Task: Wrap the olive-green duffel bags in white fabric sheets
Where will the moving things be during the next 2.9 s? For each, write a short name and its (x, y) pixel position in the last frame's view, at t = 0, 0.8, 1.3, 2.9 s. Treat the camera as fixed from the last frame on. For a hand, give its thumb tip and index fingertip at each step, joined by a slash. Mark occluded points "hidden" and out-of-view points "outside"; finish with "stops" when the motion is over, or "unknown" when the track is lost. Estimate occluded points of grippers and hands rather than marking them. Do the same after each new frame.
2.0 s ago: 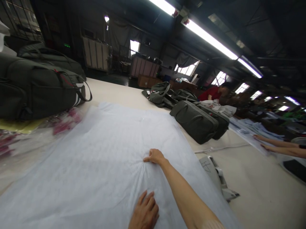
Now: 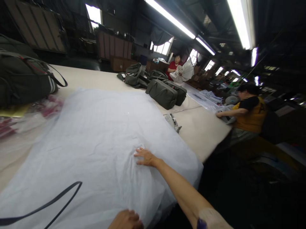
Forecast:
left hand: (138, 228)/outside (151, 190)/(154, 187) (151, 207)/(157, 185) outside
right hand: (137, 164)/(134, 154) (165, 193)/(163, 193) (174, 172)/(174, 175) (155, 178)/(154, 185)

